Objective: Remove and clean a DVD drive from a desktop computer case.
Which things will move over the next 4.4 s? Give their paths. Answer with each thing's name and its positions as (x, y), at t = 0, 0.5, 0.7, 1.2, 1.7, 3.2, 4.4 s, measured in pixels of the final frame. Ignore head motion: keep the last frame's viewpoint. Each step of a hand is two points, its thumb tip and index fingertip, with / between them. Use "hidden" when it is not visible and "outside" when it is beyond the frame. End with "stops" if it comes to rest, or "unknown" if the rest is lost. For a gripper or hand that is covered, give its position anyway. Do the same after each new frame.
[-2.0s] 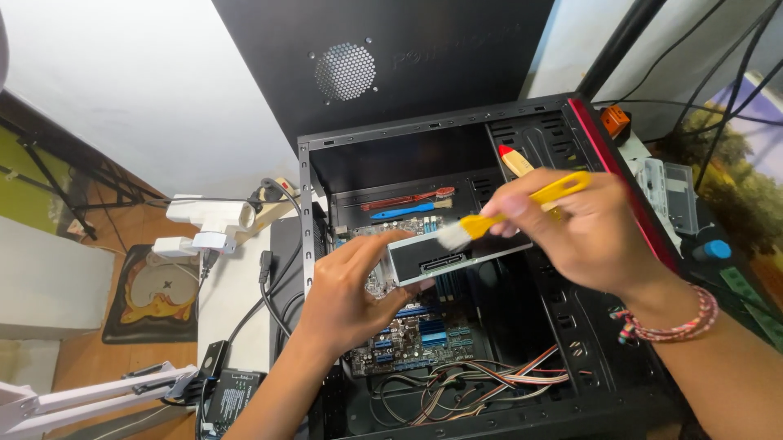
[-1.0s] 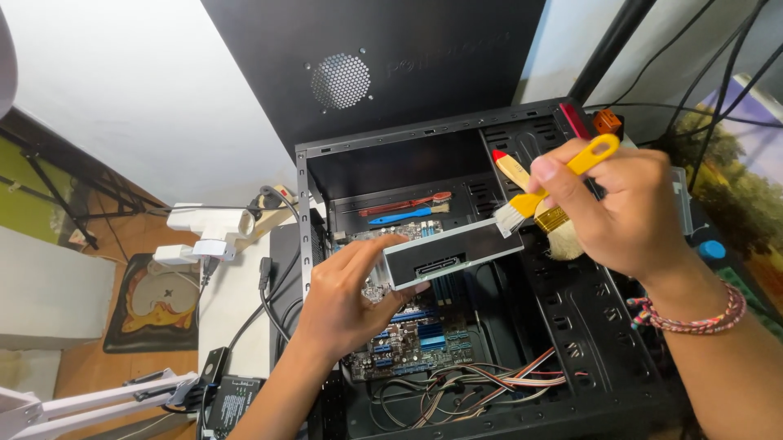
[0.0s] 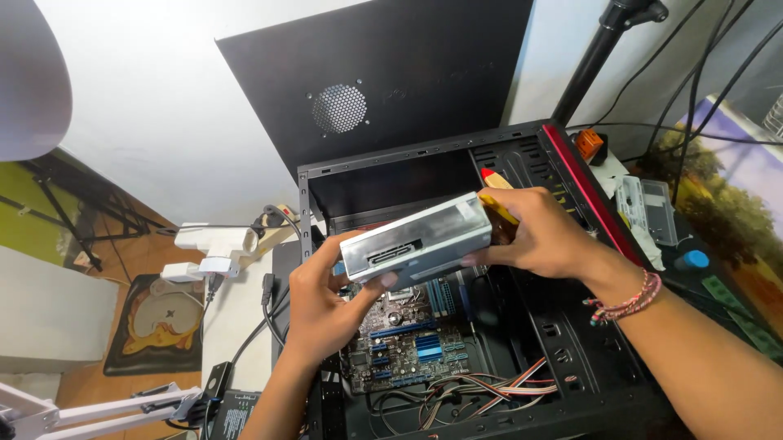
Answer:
silver DVD drive: (418, 241) (439, 268) (434, 273) (433, 274) (424, 278) (436, 267) (434, 271)
small yellow plastic brush: (497, 208) (458, 268) (450, 272) (489, 243) (466, 257) (455, 274) (482, 241)
left hand: (394, 275)/(376, 236) (400, 312)/(404, 254) (405, 318)/(404, 262) (413, 311)/(401, 263) stops
right hand: (467, 265)/(457, 217) (461, 274)/(430, 247) (452, 282)/(425, 247) (481, 223)/(466, 252) (455, 264)/(445, 269) (450, 281)/(439, 272) (468, 244)/(463, 241)

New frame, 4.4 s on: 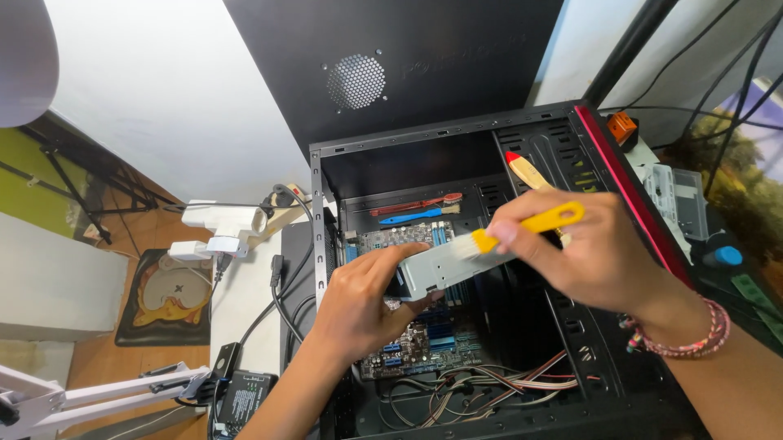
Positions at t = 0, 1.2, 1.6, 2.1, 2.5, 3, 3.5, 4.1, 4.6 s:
silver DVD drive: (459, 260) (441, 258) (442, 258) (441, 256) (442, 253) (449, 248) stops
small yellow plastic brush: (516, 231) (472, 243) (510, 228) (499, 233) (500, 233) (564, 194) (561, 202) (583, 201) (596, 206)
left hand: (437, 297)/(423, 247) (432, 293)/(409, 240) (431, 293)/(412, 242) (429, 292)/(412, 243) (428, 291)/(409, 239) (428, 287)/(407, 239) (425, 285)/(406, 239) stops
right hand: (502, 234)/(495, 230) (485, 235)/(469, 238) (519, 222)/(500, 226) (514, 223)/(497, 222) (511, 229)/(495, 225) (565, 186)/(547, 191) (564, 192)/(546, 198) (596, 180)/(577, 194) (602, 184)/(584, 204)

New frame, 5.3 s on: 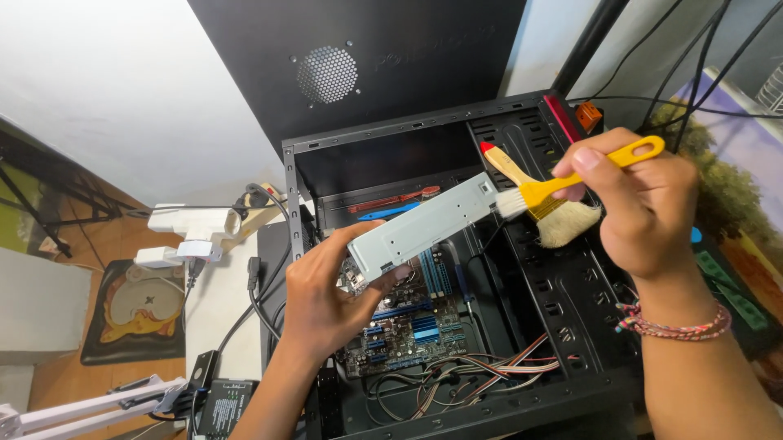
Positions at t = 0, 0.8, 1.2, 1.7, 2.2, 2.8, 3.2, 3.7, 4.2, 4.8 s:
silver DVD drive: (425, 226) (432, 230) (428, 228) (418, 229) (429, 254) (476, 251) (477, 251) (470, 277) (436, 262) (431, 269)
small yellow plastic brush: (579, 176) (568, 160) (573, 174) (548, 184) (512, 189) (572, 163) (557, 168) (527, 193) (562, 169) (457, 246)
left hand: (402, 273)/(378, 226) (409, 273)/(382, 227) (408, 274)/(381, 226) (396, 260)/(371, 219) (392, 262)/(381, 227) (409, 373)/(389, 195) (401, 296)/(430, 234) (418, 305)/(429, 286) (405, 302)/(397, 254) (414, 302)/(401, 253)
right hand: (582, 158)/(561, 178) (572, 147)/(553, 154) (579, 152)/(558, 169) (508, 192)/(502, 155) (476, 226)/(481, 195) (519, 180)/(512, 184) (514, 178)/(505, 207) (495, 200)/(507, 241) (554, 155)/(528, 182) (473, 237)/(459, 239)

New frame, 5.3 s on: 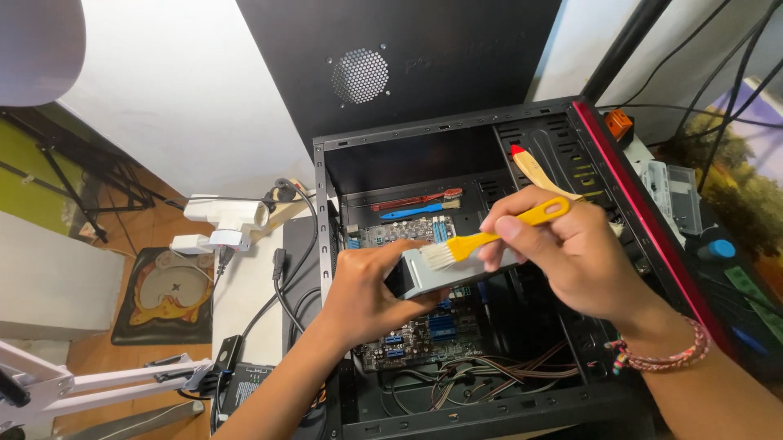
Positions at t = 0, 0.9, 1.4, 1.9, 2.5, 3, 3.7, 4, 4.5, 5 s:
silver DVD drive: (458, 265) (458, 260) (462, 253) stops
small yellow plastic brush: (495, 232) (512, 228) (548, 220) (525, 237) (545, 211) (558, 197) (573, 195) (582, 200) (591, 197) (599, 195)
right hand: (512, 220)/(493, 226) (519, 219)/(500, 231) (551, 210)/(532, 226) (539, 220)/(522, 239) (553, 204)/(531, 216) (564, 188)/(542, 199) (582, 182)/(558, 195) (591, 178)/(571, 197) (604, 179)/(577, 197) (609, 179)/(583, 198)

